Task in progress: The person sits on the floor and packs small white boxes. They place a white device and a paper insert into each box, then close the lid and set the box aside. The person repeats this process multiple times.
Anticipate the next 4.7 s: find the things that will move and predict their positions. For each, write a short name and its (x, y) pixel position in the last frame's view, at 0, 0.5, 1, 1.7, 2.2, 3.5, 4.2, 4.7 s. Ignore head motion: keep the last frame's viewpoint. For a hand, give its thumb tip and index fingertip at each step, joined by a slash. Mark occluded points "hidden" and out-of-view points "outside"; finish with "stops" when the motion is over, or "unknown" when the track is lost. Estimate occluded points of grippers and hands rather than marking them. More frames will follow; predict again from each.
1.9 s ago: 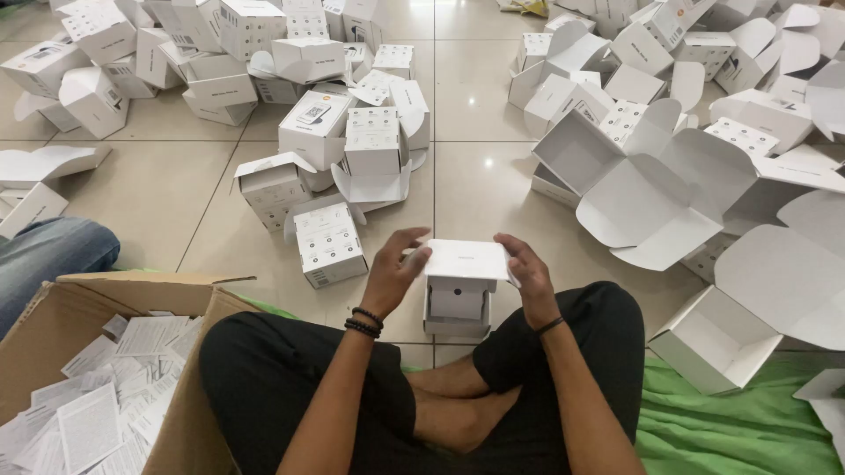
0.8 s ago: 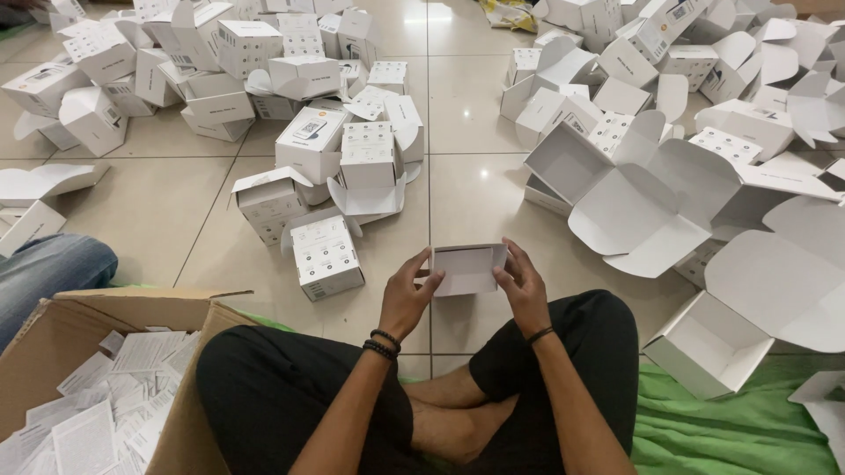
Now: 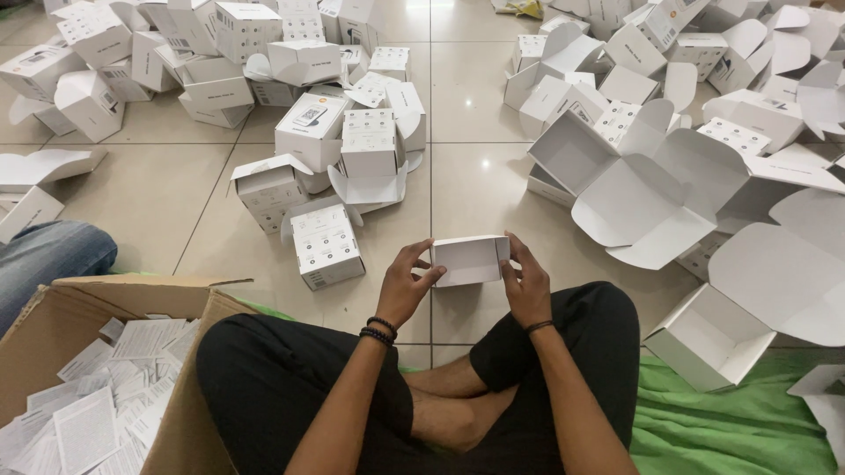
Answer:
left hand: (444, 269)/(433, 240) (444, 278)/(422, 251) (441, 289)/(426, 258) (466, 308)/(443, 266) stops
right hand: (504, 260)/(510, 231) (487, 266)/(499, 247) (480, 286)/(500, 247) (492, 311)/(497, 266) (487, 314)/(492, 268) stops

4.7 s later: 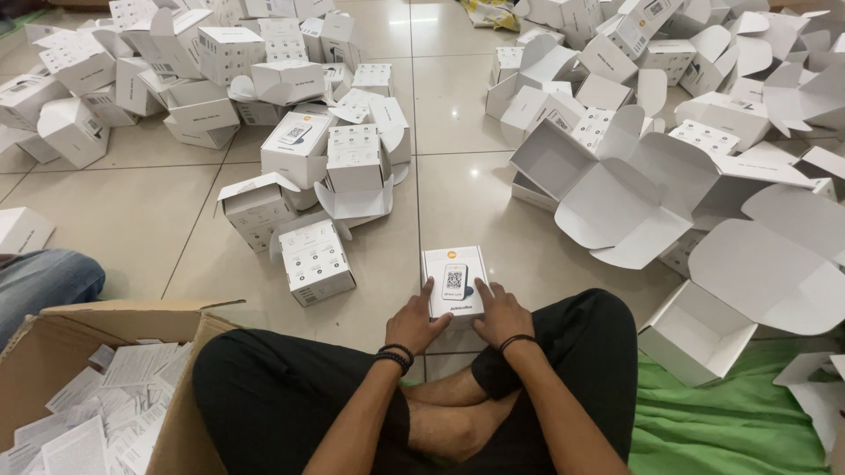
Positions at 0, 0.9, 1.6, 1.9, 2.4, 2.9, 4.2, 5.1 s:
white printed product box: (454, 282) outside stops
white product box with flap lid: (580, 178) (580, 178) (580, 178) (580, 178) (580, 178) (580, 178) (482, 269) (453, 263)
left hand: (451, 318)/(428, 278) (411, 250)/(401, 248) (398, 262)/(393, 262) (403, 266)/(398, 265) (412, 270)/(405, 265) (477, 267)/(472, 259) (455, 283)/(426, 253) (437, 298)/(421, 272)
right hand: (476, 323)/(478, 275) (453, 348)/(442, 327) (428, 218)/(432, 199) (450, 229)/(454, 212) (485, 224)/(491, 201) (587, 208)/(595, 189) (470, 219)/(470, 223) (444, 319)/(446, 303)

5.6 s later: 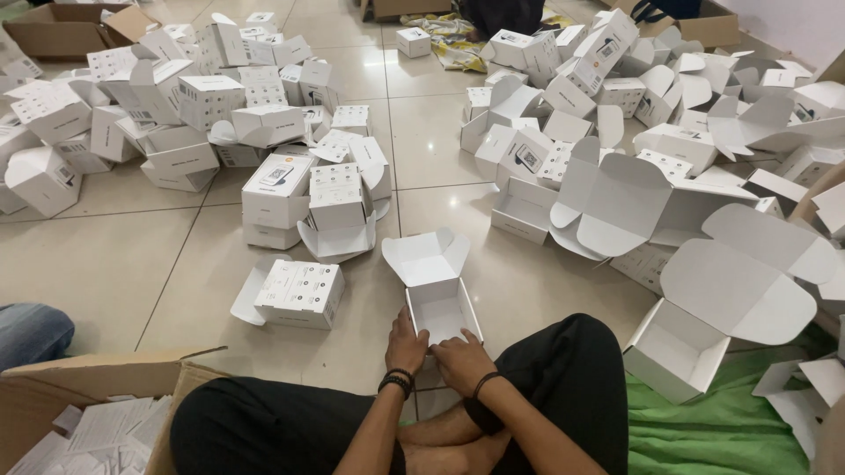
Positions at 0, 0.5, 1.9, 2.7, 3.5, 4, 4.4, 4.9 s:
small folded cardboard insert: hidden hidden hidden outside (606, 279) (501, 267) stops
small folded cardboard insert: hidden hidden hidden (711, 388) (711, 388) (711, 388) (723, 427) outside
left hand: (423, 333)/(403, 305) (418, 331)/(401, 304) (481, 319)/(469, 286) outside/(719, 465) (636, 375)/(618, 337) (626, 376)/(612, 339) (651, 392)/(653, 365) (663, 409)/(669, 384)
right hand: (444, 361)/(433, 353) (451, 360)/(439, 358) (537, 339)/(536, 317) outside (637, 309)/(647, 294) (596, 292)/(587, 273) (703, 424)/(721, 404) (819, 369)/outside

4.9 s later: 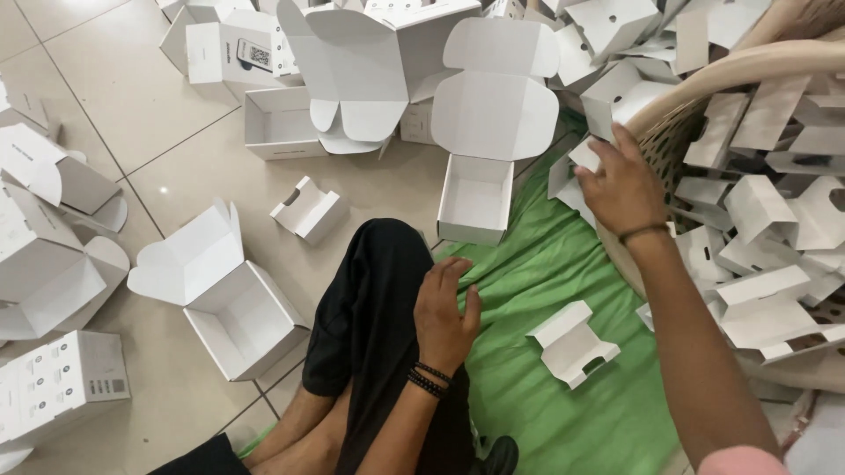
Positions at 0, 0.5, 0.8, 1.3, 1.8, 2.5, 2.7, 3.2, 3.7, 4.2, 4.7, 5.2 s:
large cardboard tray insert: (627, 99) (628, 65) (436, 114) (327, 231) stops
left hand: (470, 288)/(466, 263) (470, 283)/(464, 256) (411, 261)/(392, 235) (160, 402)/(103, 387) outside outside outside outside outside outside outside outside
right hand: (577, 170)/(592, 142) (567, 116)/(579, 97) (429, 196)/(431, 171) (255, 307)/(281, 303) outside outside outside outside outside outside outside outside

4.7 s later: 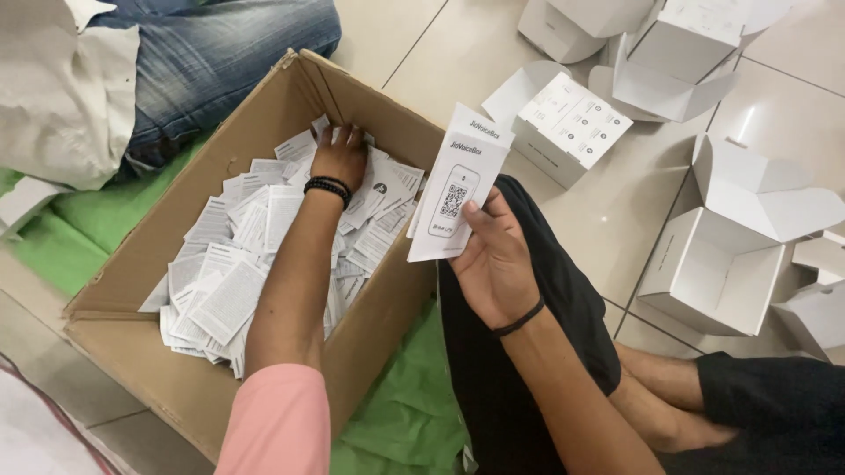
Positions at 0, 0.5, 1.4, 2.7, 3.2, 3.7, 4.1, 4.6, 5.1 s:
small folded cardboard insert: (821, 255) (821, 255) (821, 255) (821, 255) outside outside outside outside outside
large cardboard tray insert: (816, 317) (816, 317) (816, 317) (816, 317) (816, 317) (816, 317) (816, 317) (816, 317) outside
QR code paper leaflets: (458, 189) (458, 203) (672, 211) (806, 290) (806, 290) (806, 290) (806, 290) hidden hidden
left hand: (359, 158)/(361, 142) (345, 145)/(335, 119) (635, 186)/(633, 176) (805, 307)/(827, 288) (827, 311)/(836, 287) outside (722, 231)/(724, 240) (758, 221)/(767, 225) outside
right hand: (473, 203)/(465, 185) (477, 213)/(467, 194) (692, 224)/(701, 204) outside outside outside outside (772, 272)/(778, 249) outside

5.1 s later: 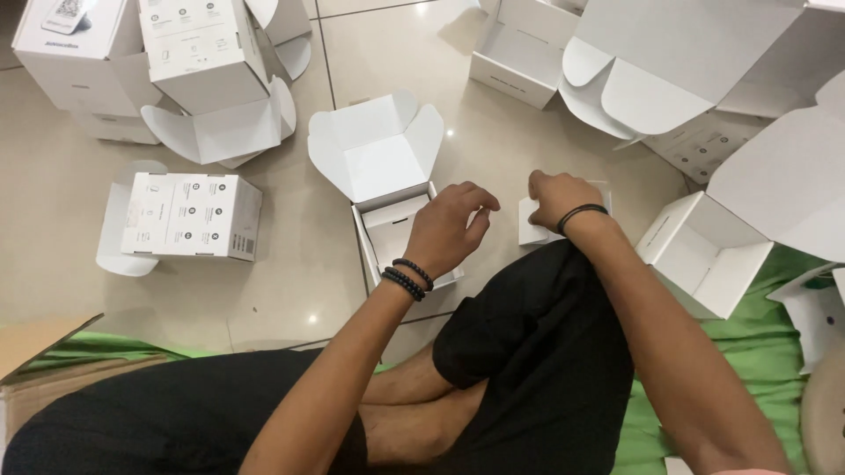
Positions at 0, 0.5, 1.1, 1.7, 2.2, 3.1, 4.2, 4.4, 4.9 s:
white product box with flap lid: (392, 211) (392, 211) (392, 211) (392, 211) (392, 211) (392, 211) (379, 181) (386, 195) (391, 207)
large cardboard tray insert: (554, 215) (477, 177) (364, 190) (384, 228) (388, 233) (387, 243) (346, 210) (346, 210) hidden
left hand: (484, 214)/(492, 210) (459, 243)/(413, 118) (353, 181)/(353, 171) (404, 270)/(367, 184) (398, 269)/(363, 198) (396, 281)/(388, 236) (258, 173)/(320, 158) (263, 187)/(324, 171) (336, 185)/(337, 164)
right hand: (535, 222)/(540, 196) (503, 155)/(472, 126) (432, 163)/(432, 132) (444, 172)/(433, 187) (433, 192)/(433, 203) (416, 272)/(419, 204) (503, 136)/(445, 142) (500, 143)/(443, 148) (435, 178)/(428, 151)

